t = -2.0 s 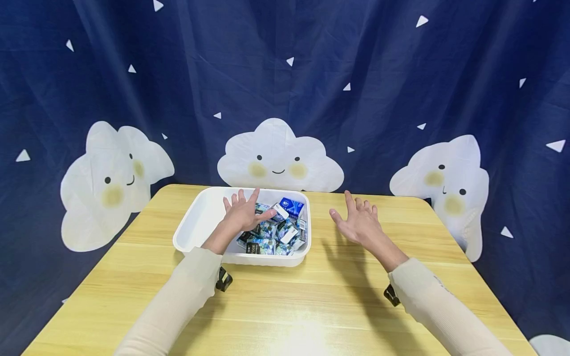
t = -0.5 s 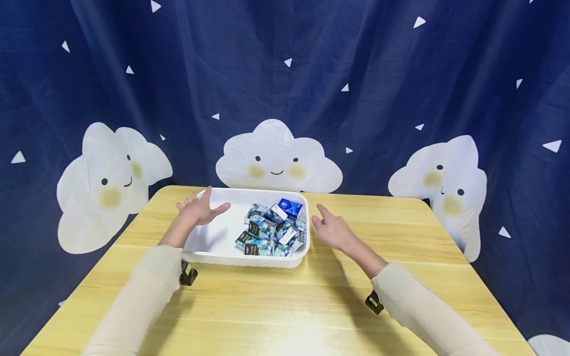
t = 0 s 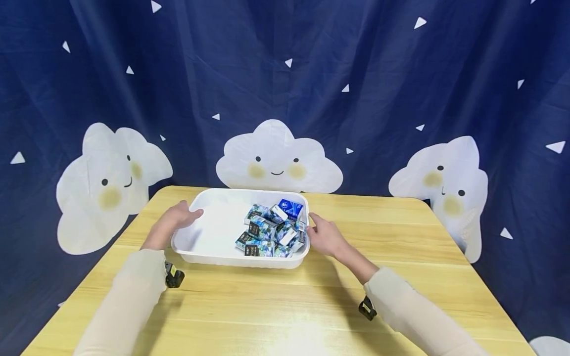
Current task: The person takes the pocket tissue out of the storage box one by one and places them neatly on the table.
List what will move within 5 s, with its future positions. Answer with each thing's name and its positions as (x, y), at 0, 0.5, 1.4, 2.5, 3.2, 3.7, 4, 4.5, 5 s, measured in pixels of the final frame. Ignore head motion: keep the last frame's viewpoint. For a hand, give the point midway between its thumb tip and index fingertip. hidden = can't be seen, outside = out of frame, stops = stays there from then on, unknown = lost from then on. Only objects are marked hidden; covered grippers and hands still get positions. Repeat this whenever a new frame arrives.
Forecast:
right hand: (306, 220) (305, 222) (305, 222) (297, 208) (264, 211) (257, 222) (257, 226) (262, 227) (263, 229)

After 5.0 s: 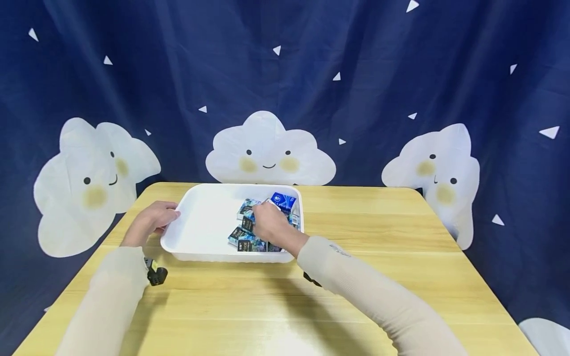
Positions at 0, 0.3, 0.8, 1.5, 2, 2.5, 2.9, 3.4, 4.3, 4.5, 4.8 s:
light blue floral tissue pack with black label: (254, 224) (254, 224) (254, 224) (262, 207) (289, 185) (315, 192) (318, 207) (322, 216) stops
right hand: (256, 224) (256, 223) (256, 222) (270, 210) (297, 187) (319, 194) (323, 210) (328, 217) (328, 212) (323, 214) (321, 216)

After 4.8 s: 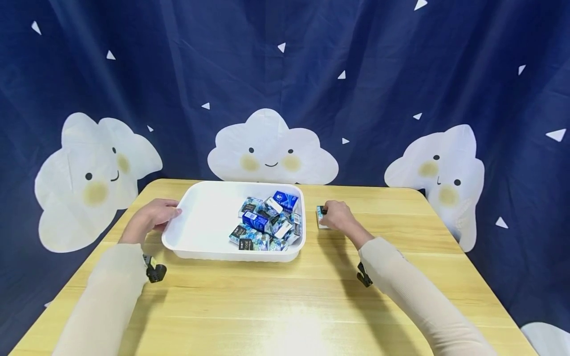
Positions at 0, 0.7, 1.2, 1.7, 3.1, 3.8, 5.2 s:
right hand: (323, 216) (321, 215) (322, 205) (294, 197) (252, 230) (251, 235) (251, 239)

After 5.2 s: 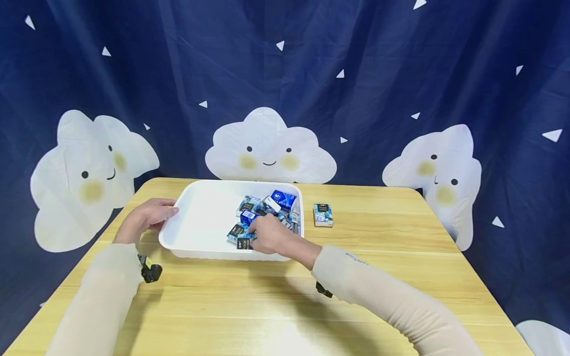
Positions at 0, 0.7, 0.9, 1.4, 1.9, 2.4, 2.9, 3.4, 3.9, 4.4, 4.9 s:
light blue floral tissue pack with black label: (250, 242) (253, 237) (255, 232) (266, 216) (284, 202) (310, 197) (337, 197) (344, 213) stops
right hand: (249, 238) (252, 231) (253, 226) (265, 212) (286, 197) (314, 192) (345, 199) (353, 212) (352, 217) (352, 217) (347, 214)

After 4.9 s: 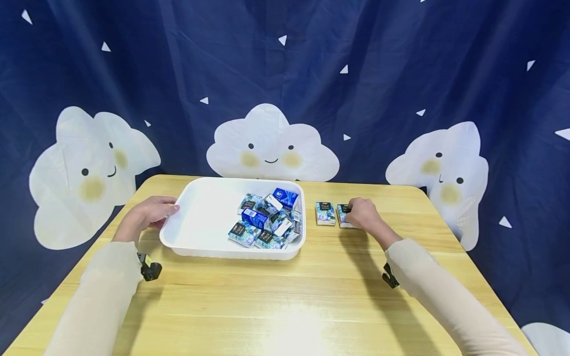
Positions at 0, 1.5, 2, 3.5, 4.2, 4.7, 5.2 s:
right hand: (349, 212) (342, 212) (342, 211) (291, 203) (277, 215) (272, 224) (271, 228)

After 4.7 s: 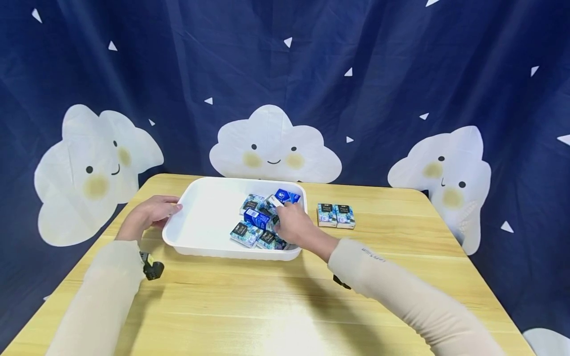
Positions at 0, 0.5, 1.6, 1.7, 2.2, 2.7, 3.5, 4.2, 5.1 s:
light blue floral tissue pack with white seal: (283, 227) (282, 227) (281, 222) (281, 219) (288, 208) (306, 197) (353, 197) (364, 213) (366, 217)
right hand: (274, 225) (273, 229) (277, 228) (278, 226) (288, 216) (306, 198) (354, 199) (366, 213) (371, 213)

